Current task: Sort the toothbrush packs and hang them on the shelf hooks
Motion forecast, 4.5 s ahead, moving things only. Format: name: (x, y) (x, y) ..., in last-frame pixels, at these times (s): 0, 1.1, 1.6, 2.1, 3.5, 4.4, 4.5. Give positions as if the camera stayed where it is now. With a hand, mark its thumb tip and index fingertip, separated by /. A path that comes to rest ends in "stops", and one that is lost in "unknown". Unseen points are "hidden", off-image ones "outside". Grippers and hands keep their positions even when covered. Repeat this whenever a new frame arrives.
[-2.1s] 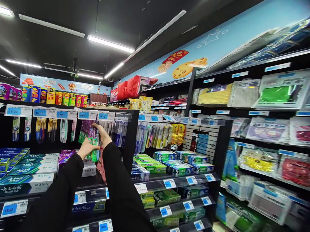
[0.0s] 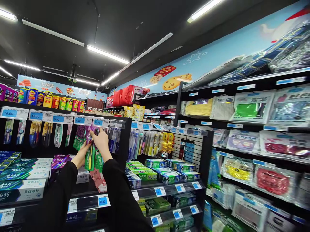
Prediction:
bunch of purple-green toothbrush packs: (93, 152) (95, 153) (98, 155) (100, 156) hidden hidden hidden
left hand: (92, 142)/(92, 139) (96, 144)/(93, 138) (96, 143)/(93, 136) (107, 151)/(97, 140) unknown
right hand: (90, 131)/(94, 129) (88, 132)/(91, 129) (91, 131)/(95, 131) (95, 133)/(96, 129) outside unknown

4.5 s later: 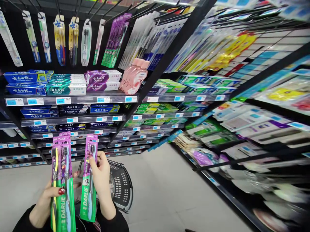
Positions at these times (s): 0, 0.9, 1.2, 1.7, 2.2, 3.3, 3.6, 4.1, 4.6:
bunch of purple-green toothbrush packs: (62, 184) (67, 180) (62, 175) (62, 172) (62, 174) (66, 181) (67, 183) (64, 184) (64, 182)
blue toothbrush pack: (89, 179) (77, 199) (79, 197) (88, 166) (93, 171) (77, 185) (76, 185) hidden hidden
pink toothbrush pack: hidden hidden hidden hidden hidden hidden hidden (81, 174) (100, 178)
yellow toothbrush pack: (56, 187) (63, 183) (59, 179) (57, 175) (54, 179) (59, 184) (60, 185) (60, 185) (57, 182)
left hand: (64, 189)/(69, 167) (71, 187)/(70, 175) (67, 180)/(66, 172) (67, 180)/(66, 174) (61, 182)/(60, 172) (64, 195)/(71, 174) (66, 193)/(70, 173) (67, 191)/(70, 179) (64, 190)/(68, 179)
right hand: (91, 155)/(92, 158) (81, 171)/(85, 162) (81, 183)/(81, 183) (89, 161)/(89, 162) (95, 158)/(94, 160) (80, 166)/(75, 159) (80, 167)/(78, 160) (86, 166)/(84, 168) (97, 163)/(90, 161)

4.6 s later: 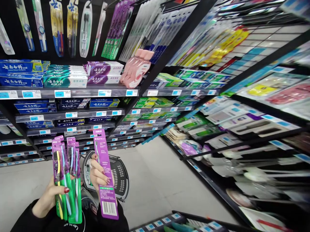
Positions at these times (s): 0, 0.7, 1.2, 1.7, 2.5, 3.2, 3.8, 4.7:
bunch of purple-green toothbrush packs: (67, 180) (69, 180) (70, 183) (72, 185) (65, 175) (66, 182) (70, 181) (67, 175)
pink toothbrush pack: (105, 174) (84, 180) hidden hidden hidden hidden hidden hidden
yellow toothbrush pack: (60, 180) (60, 180) (64, 183) (72, 180) (99, 187) (94, 172) (80, 172) hidden
left hand: (67, 189)/(71, 177) (68, 189)/(73, 172) (70, 193)/(76, 176) (78, 195)/(80, 181) (59, 165)/(67, 167) (57, 169)/(66, 172) (65, 171)/(73, 174) (73, 174)/(75, 170)
right hand: (100, 158)/(93, 157) (84, 164)/(80, 165) (85, 168)/(84, 159) (75, 174)/(77, 172) (96, 162)/(90, 156) (96, 157)/(97, 152) (82, 164)/(81, 154) (90, 160)/(87, 160)

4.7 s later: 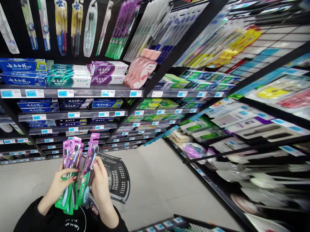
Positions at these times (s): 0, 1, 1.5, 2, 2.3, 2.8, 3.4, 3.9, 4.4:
bunch of purple-green toothbrush packs: (69, 175) (68, 174) (74, 171) (70, 175) (68, 177) (68, 179) (63, 178) (64, 178) (72, 180)
blue toothbrush pack: (88, 170) (91, 170) (80, 171) (76, 175) (74, 178) (85, 174) (97, 164) (91, 166) (80, 163)
left hand: (75, 174)/(77, 170) (72, 176)/(74, 168) (77, 176)/(79, 163) (71, 167)/(71, 160) (72, 171)/(74, 165) (70, 170)/(71, 165) (65, 173)/(70, 162) (63, 176)/(70, 166) (73, 178)/(77, 167)
right hand: (93, 161)/(90, 161) (93, 159)/(96, 165) (82, 165)/(80, 154) (75, 164)/(76, 158) (73, 167)/(72, 165) (85, 161)/(83, 158) (95, 153)/(97, 146) (89, 155)/(85, 153) (81, 156)/(79, 155)

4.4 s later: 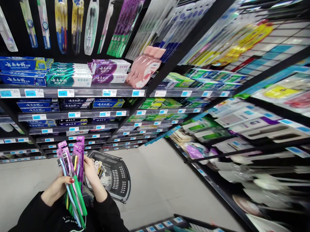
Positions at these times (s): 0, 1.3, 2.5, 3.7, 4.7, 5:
bunch of purple-green toothbrush packs: (72, 182) (65, 174) (70, 174) (70, 178) (68, 180) (73, 180)
pink toothbrush pack: hidden (63, 179) (66, 182) (72, 177) (88, 172) hidden
left hand: (73, 180)/(77, 168) (68, 165)/(67, 160) (73, 172)/(71, 164) (71, 165)/(71, 164) (70, 174)/(74, 168) (76, 177)/(78, 172)
right hand: (82, 158)/(79, 156) (72, 178)/(69, 167) (80, 164)/(73, 161) (86, 160)/(84, 160) (86, 151)/(82, 149) unknown

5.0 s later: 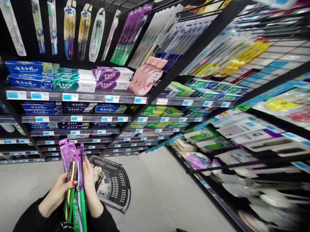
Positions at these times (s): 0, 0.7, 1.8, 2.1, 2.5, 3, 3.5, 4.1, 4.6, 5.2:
bunch of purple-green toothbrush packs: (74, 184) (73, 183) (60, 176) (63, 181) (65, 181) (72, 184) (74, 184) (74, 185) (70, 176) (65, 173)
yellow toothbrush pack: (71, 184) (71, 186) (107, 186) (104, 168) (91, 175) (83, 177) hidden hidden hidden hidden
light blue toothbrush pack: hidden hidden (65, 183) (65, 191) (67, 191) (73, 193) (73, 192) (74, 191) (75, 191) (109, 185)
left hand: (78, 181)/(79, 176) (79, 182)/(80, 181) (63, 164)/(65, 162) (65, 167)/(69, 162) (66, 168)/(70, 166) (74, 172)/(78, 171) (73, 173)/(76, 175) (77, 175)/(78, 182) (69, 173)/(75, 174) (73, 176)/(74, 172)

